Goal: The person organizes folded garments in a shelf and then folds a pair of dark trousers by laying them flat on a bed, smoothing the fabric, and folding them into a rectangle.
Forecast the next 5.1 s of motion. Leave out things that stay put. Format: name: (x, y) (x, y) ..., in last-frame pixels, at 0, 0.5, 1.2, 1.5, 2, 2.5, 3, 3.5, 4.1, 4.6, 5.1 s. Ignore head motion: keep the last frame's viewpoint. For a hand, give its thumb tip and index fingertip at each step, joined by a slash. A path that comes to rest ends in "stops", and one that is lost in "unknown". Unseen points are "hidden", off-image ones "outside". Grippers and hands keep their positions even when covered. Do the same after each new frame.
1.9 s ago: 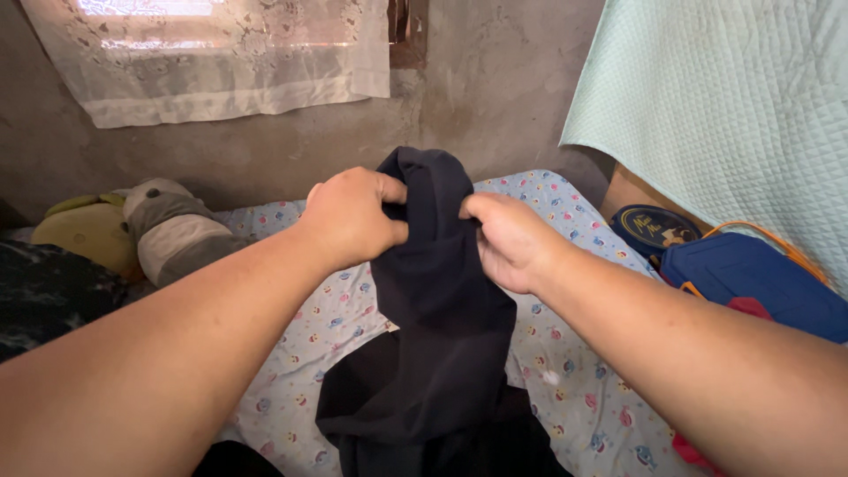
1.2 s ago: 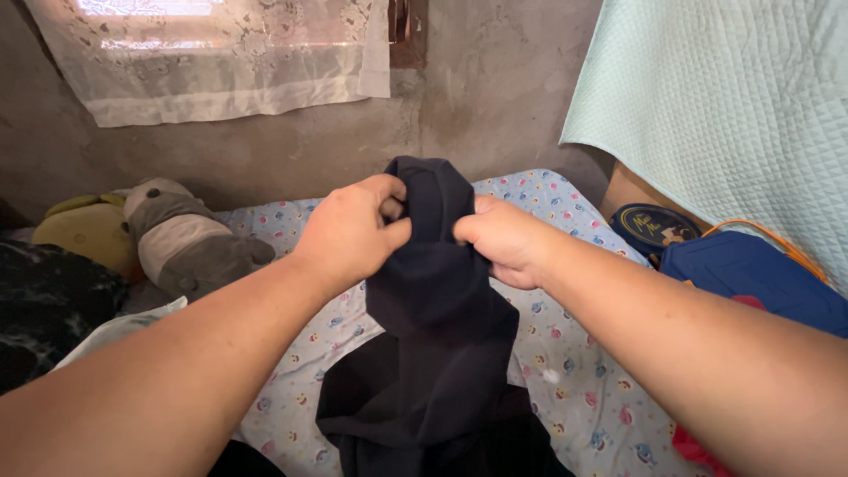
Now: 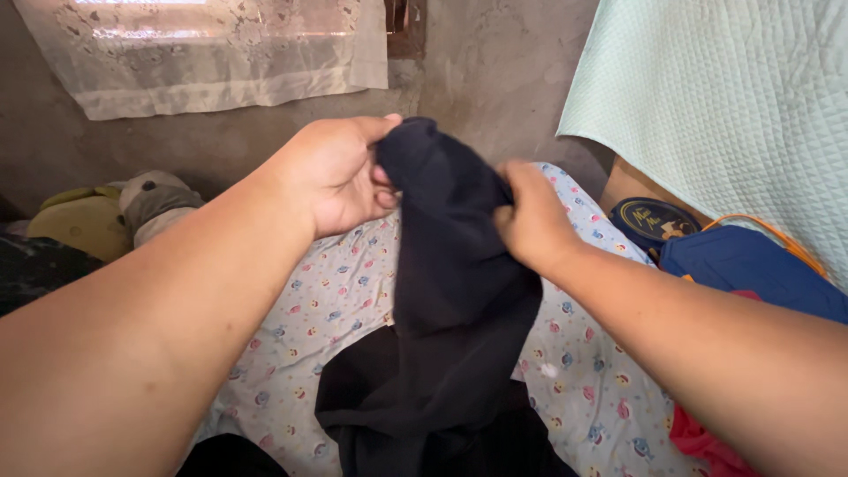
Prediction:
dark navy drawstring trousers: (440, 329) (418, 326) (417, 337) (405, 341) (434, 337) (426, 349) (400, 400) (378, 372) (418, 249) (401, 256) (401, 280)
left hand: (401, 114)/(404, 138) (371, 108)/(390, 122) (354, 196)/(366, 180) (363, 165)/(364, 149) (407, 200)/(417, 182) (401, 217)/(397, 225) (336, 333)/(328, 333) (324, 360)/(325, 366) (408, 135)/(429, 145) (352, 233)/(348, 235) (326, 120)/(340, 116)
right hand: (507, 207)/(492, 175) (415, 195)/(411, 174) (457, 146)/(481, 151) (415, 164)/(435, 163) (460, 172)/(450, 140) (482, 196)/(482, 183) (471, 270)/(477, 267) (445, 296)/(451, 297) (435, 188)/(432, 199) (448, 100)/(433, 118) (385, 217)/(414, 149)

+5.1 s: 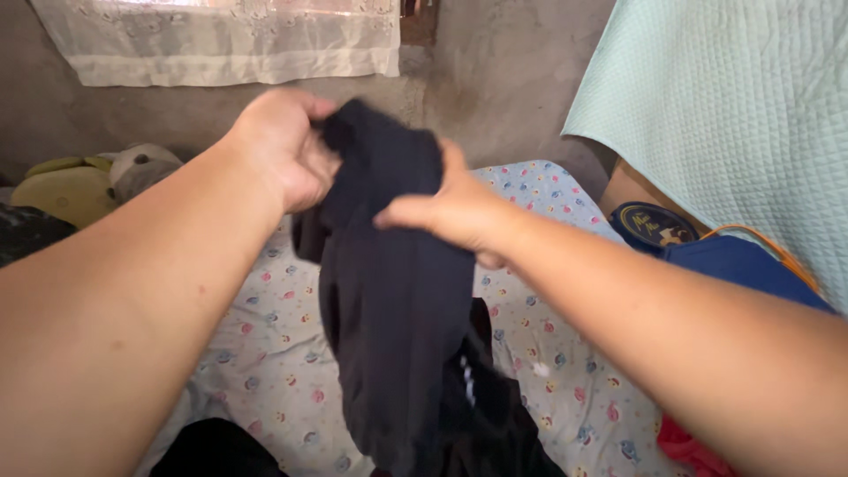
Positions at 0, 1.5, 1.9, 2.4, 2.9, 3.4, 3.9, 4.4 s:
dark navy drawstring trousers: (395, 285) (399, 260) (402, 282) (388, 269) (383, 249) (317, 274) (102, 462) outside
left hand: (324, 111)/(340, 106) (359, 98)/(365, 86) (387, 188)/(377, 151) (354, 114)/(375, 101) (254, 138)/(251, 130) (177, 172)/(178, 171) outside unknown
right hand: (381, 219)/(416, 146) (480, 241)/(463, 181) (468, 177)/(435, 153) (455, 272)/(448, 230) (504, 207)/(482, 160) (440, 243)/(403, 214) (222, 345)/(165, 333) outside

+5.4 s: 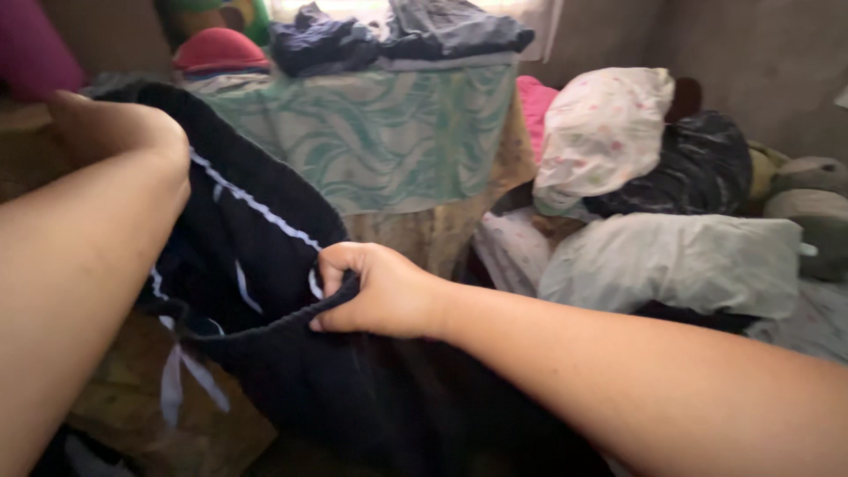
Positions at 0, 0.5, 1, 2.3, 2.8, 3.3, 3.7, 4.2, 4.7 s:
dark navy drawstring trousers: (338, 371) (366, 301) (471, 298) (487, 322) (554, 319) (615, 358) (669, 338) (741, 370) outside
left hand: (191, 115)/(192, 93) (243, 148)/(261, 130) (379, 163)/(428, 143) (550, 173)/(528, 140) (597, 175)/(624, 125) (551, 353)/(570, 329) (553, 295)/(543, 307) (833, 246)/(772, 225) (794, 424)/(776, 408)
right hand: (320, 331)/(347, 302) (492, 229)/(495, 202) (644, 184)/(645, 161) (573, 125)/(556, 137) (596, 209)/(622, 144) (709, 202)/(731, 127) outside outside outside

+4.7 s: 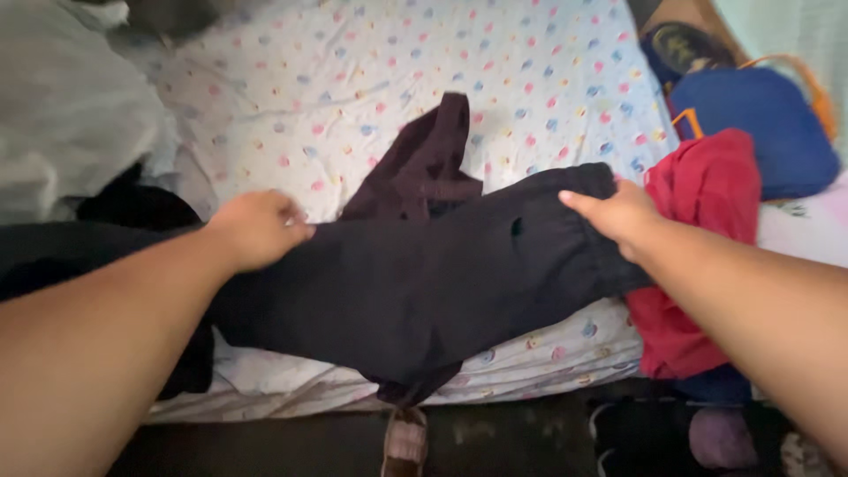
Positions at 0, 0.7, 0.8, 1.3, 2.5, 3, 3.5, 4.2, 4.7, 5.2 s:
dark navy drawstring trousers: (378, 291) (322, 329) (303, 333) (306, 315) (365, 299) (378, 292) (357, 324) (379, 327) (395, 336) (387, 323)
left hand: (305, 233)/(292, 226) (62, 344)/(41, 348) (5, 366)/outside (0, 374)/outside (163, 409)/(153, 399) (129, 191)/(153, 168) (140, 199)/(175, 199) (262, 236)/(287, 254) (150, 260)/(103, 218) (183, 226)/(144, 195)
right hand: (561, 194)/(576, 193) (448, 242)/(471, 204) (416, 234)/(439, 197) (327, 229)/(345, 201) (327, 123)/(317, 127) (401, 112)/(406, 107) (200, 308)/(189, 261) (314, 262)/(320, 255) (476, 133)/(465, 133) (463, 149)/(448, 143)

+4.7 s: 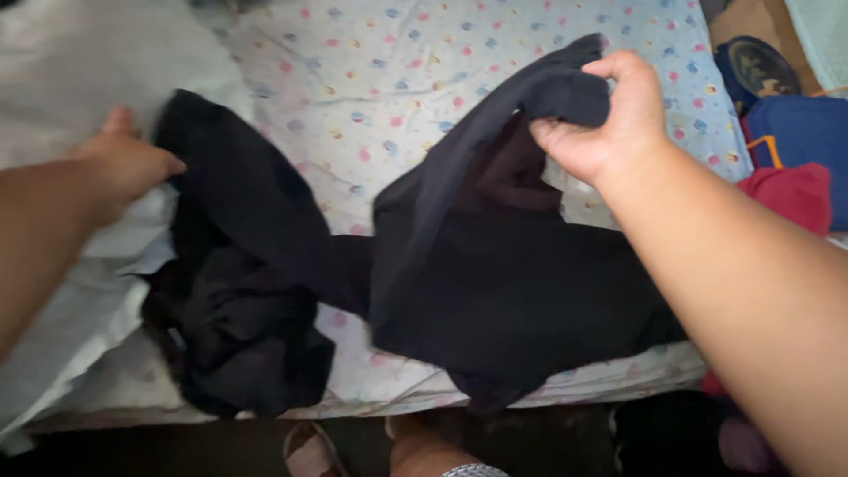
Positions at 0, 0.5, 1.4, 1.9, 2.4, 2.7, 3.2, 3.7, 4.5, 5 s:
dark navy drawstring trousers: (444, 278) (434, 263) (432, 267) (434, 254) (468, 237) (481, 237) (472, 223) (473, 213) (472, 222) (459, 218)
left hand: (186, 168)/(132, 113) (219, 134)/(174, 92) (269, 193)/(250, 110) (217, 111)/(220, 113) (159, 125)/(188, 103) (142, 201)/(152, 164) (209, 127)/(188, 143) (126, 16)/(120, 12) (174, 164)/(163, 121) (94, 196)/(80, 125)
right hand: (590, 62)/(570, 60) (570, 80)/(546, 71) (555, 104)/(537, 91) (572, 117)/(576, 104) (608, 56)/(634, 14) (636, 21)/outside outside outside outside outside

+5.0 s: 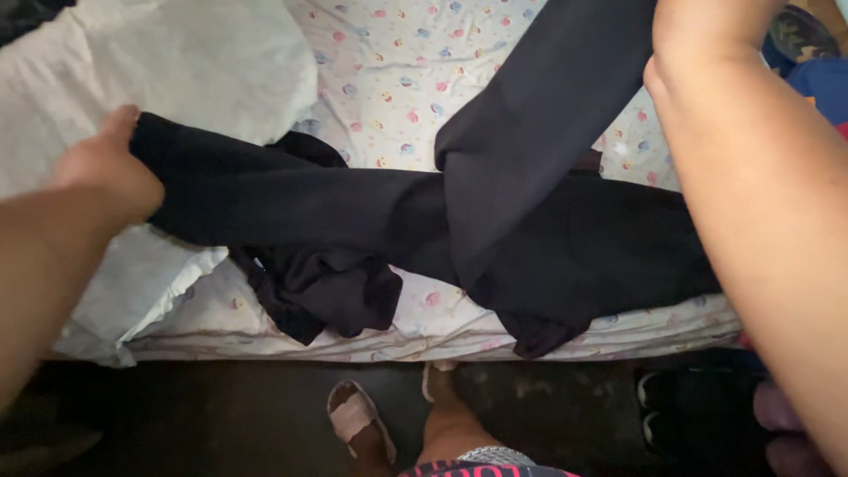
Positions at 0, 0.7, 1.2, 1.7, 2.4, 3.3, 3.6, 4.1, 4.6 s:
dark navy drawstring trousers: (484, 225) (448, 240) (404, 220) (400, 198) (415, 230) (428, 226) (402, 252) (388, 225) (405, 224)
left hand: (141, 180)/(134, 113) (291, 282)/(297, 254) (263, 269)/(289, 248) (292, 234)/(304, 235) (306, 296)/(309, 290) outside/(410, 43) (344, 71)/(347, 89) (166, 183)/(144, 172) (144, 155)/(130, 149)
right hand: outside (734, 11)/(752, 9) (767, 11)/(784, 7) (753, 9)/(768, 2) (779, 23)/(793, 14) (510, 26)/outside (336, 194)/(284, 143) (380, 237)/(357, 205) (498, 285)/(494, 266)

